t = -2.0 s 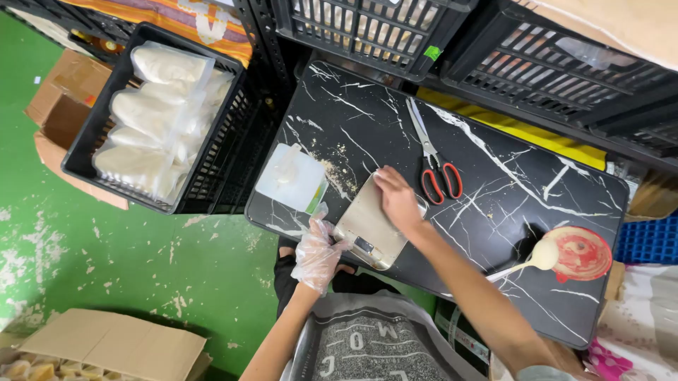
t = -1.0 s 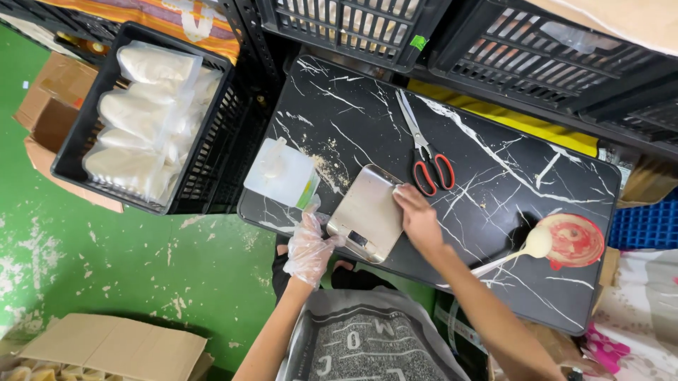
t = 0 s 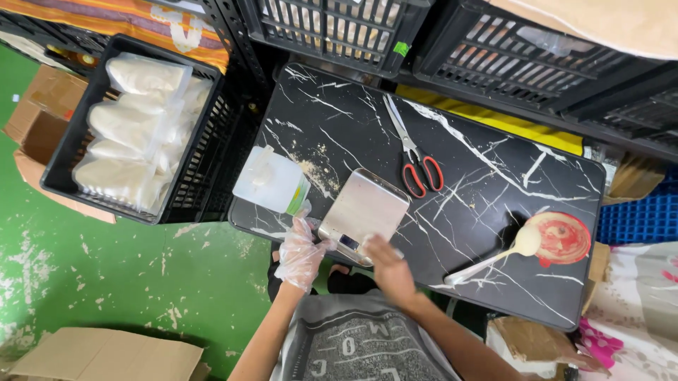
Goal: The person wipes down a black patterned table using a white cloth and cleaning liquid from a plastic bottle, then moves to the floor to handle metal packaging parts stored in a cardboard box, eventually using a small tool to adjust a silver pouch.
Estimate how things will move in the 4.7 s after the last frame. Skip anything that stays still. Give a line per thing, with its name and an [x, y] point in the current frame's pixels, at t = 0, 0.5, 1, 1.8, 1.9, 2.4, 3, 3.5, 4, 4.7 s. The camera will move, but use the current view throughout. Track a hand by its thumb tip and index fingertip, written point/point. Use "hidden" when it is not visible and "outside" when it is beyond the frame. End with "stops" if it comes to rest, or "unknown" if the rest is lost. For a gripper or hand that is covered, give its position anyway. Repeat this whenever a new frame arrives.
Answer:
silver digital kitchen scale: [363, 217] [361, 220] [358, 217] [363, 215] [363, 214] [357, 216] [364, 218] [404, 219] [413, 243] [410, 218]
small white wiping cloth: [363, 176] [352, 167] [387, 185] [330, 249] [339, 238] [382, 185] [375, 223] hidden hidden [382, 228]
left hand: [333, 238]/[313, 226] [331, 237]/[314, 227] [332, 240]/[315, 228] [329, 233]/[311, 211] [325, 235]/[313, 215] [326, 236]/[307, 211] [332, 238]/[315, 217] [396, 264]/[383, 229] [387, 252]/[380, 222] [400, 229]/[388, 213]
right hand: [376, 258]/[364, 252] [354, 178]/[346, 173] [393, 192]/[384, 186] [337, 266]/[327, 261] [329, 261]/[320, 257] [393, 194]/[380, 189] [378, 236]/[368, 229] [406, 253]/[419, 234] [438, 240]/[446, 234] [393, 250]/[374, 238]

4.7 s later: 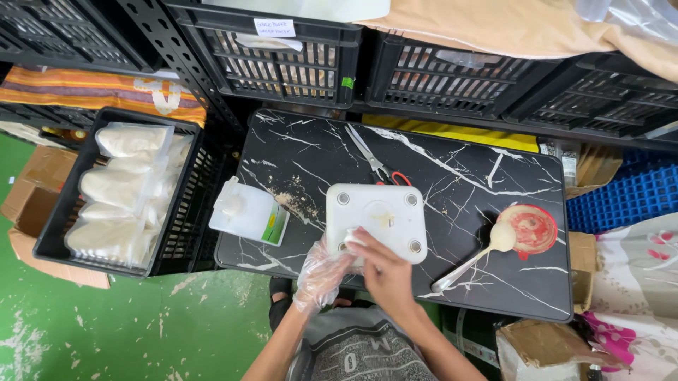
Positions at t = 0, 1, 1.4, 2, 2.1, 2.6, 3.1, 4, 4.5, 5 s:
silver digital kitchen scale: [376, 223] [467, 8] outside stops
small white wiping cloth: [353, 237] [468, 271] [482, 285] [456, 280] [457, 279] [470, 280] [475, 281] [467, 272] [467, 282] [496, 294]
powder-coated metal spoon: [480, 255] [480, 255] [480, 255] [480, 255] [480, 255] [480, 255] [480, 255] [478, 255] [501, 251] [513, 252]
left hand: [366, 234]/[357, 223] outside [463, 174]/[483, 144] [385, 256]/[393, 239] [382, 257]/[385, 237] [369, 249]/[371, 237] [364, 248]/[368, 251] [352, 250]/[355, 252] [379, 249]/[381, 255] [546, 196]/[558, 187]
right hand: [367, 257]/[346, 247] [471, 284]/[467, 268] [494, 282]/[495, 276] [446, 264]/[455, 273] [448, 265]/[455, 273] [459, 264]/[461, 273] [465, 264]/[462, 276] [461, 264]/[455, 275] [478, 260]/[471, 253] [496, 269]/[488, 262]

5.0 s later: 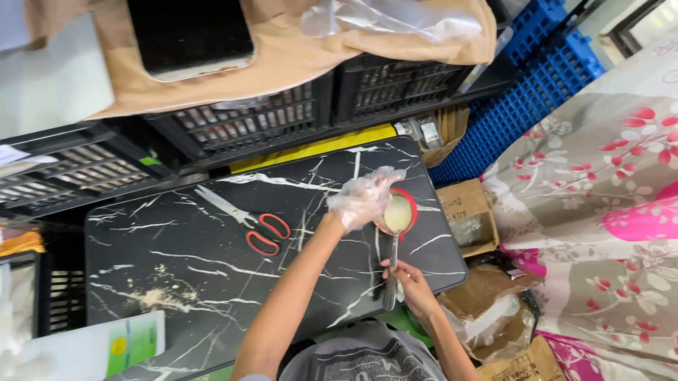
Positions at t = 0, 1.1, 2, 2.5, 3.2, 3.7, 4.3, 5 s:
small white wiping cloth: [399, 290] hidden [435, 224] [295, 240] [330, 261] [538, 112] [434, 78] [253, 262]
red-handled scissors: [247, 220] [247, 220] [247, 220] [247, 220] [298, 253] [490, 72] [446, 3] hidden
powder-coated metal spoon: [394, 248] [413, 198] [421, 195] [426, 201] stops
red plastic funnel: [397, 212] [415, 166] stops
left hand: [389, 191]/[397, 178] [422, 156]/[409, 148] [320, 211]/[308, 193] [271, 289]/[264, 283] [266, 283]/[261, 274] [328, 260]/[323, 253] [278, 298]/[262, 293] outside
right hand: [391, 266]/[383, 262] [415, 223]/[419, 215] [420, 216]/[432, 205] [282, 244]/[283, 232] [309, 248]/[299, 242] [514, 112]/[497, 86] [448, 94]/[438, 56] [255, 268]/[248, 253]

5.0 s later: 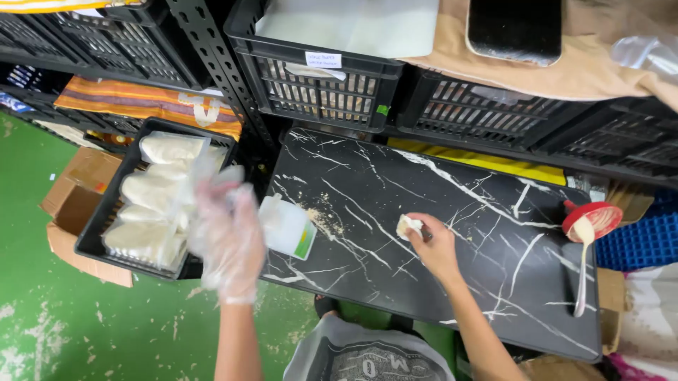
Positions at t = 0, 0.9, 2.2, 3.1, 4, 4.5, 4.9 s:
small white wiping cloth: [409, 226] [428, 254] [420, 216] [359, 214] [343, 221] [465, 217] [423, 228]
white pump bottle with green label: [284, 226] [284, 226] [278, 228] [225, 263] [288, 257] [317, 251] [345, 258]
left hand: [250, 189]/[215, 182] [274, 147]/[248, 120] [306, 246]/[233, 228] [250, 272]/[174, 256] [316, 276]/[258, 247] [346, 266]/[292, 235] [370, 275]/[315, 233]
right hand: [408, 232]/[410, 216] [428, 259]/[430, 245] [417, 225]/[413, 221] [366, 225]/[361, 217] [352, 229]/[343, 223] [469, 232]/[461, 223] [427, 219]/[421, 214]

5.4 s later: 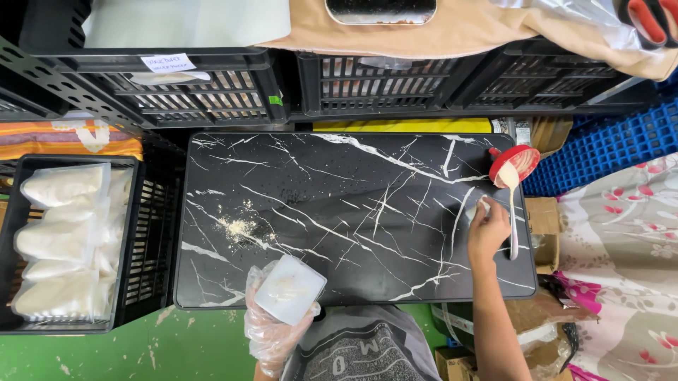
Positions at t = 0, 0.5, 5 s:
small white wiping cloth: [479, 207] [460, 200] [426, 120]
right hand: [478, 204]/[478, 199] [461, 205]/[465, 197] [432, 124]/[438, 111]

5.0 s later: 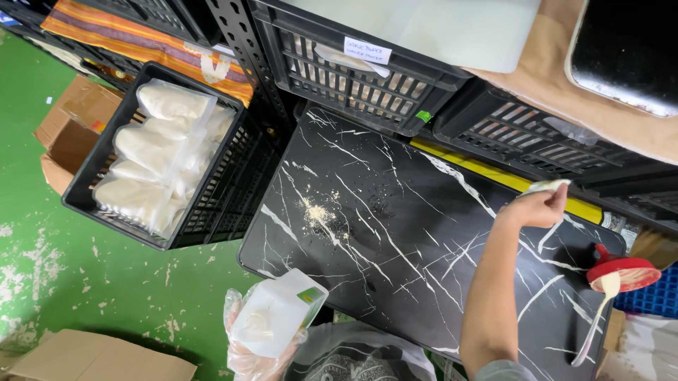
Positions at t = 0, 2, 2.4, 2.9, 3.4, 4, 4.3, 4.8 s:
small white wiping cloth: [547, 187] [314, 114] [323, 142] [328, 169] [304, 196] [419, 245] [357, 250] [319, 267]
white pump bottle with green label: hidden [228, 297] [231, 292] [236, 286] [227, 284] [341, 314] [342, 294] [330, 319]
right hand: [552, 195]/[564, 184] [325, 126]/[307, 114] [336, 150]/[319, 144] [336, 174]/[326, 173] [319, 204]/[300, 197] [437, 254]/[421, 241] [349, 286]/[346, 256] [354, 293]/[327, 292]

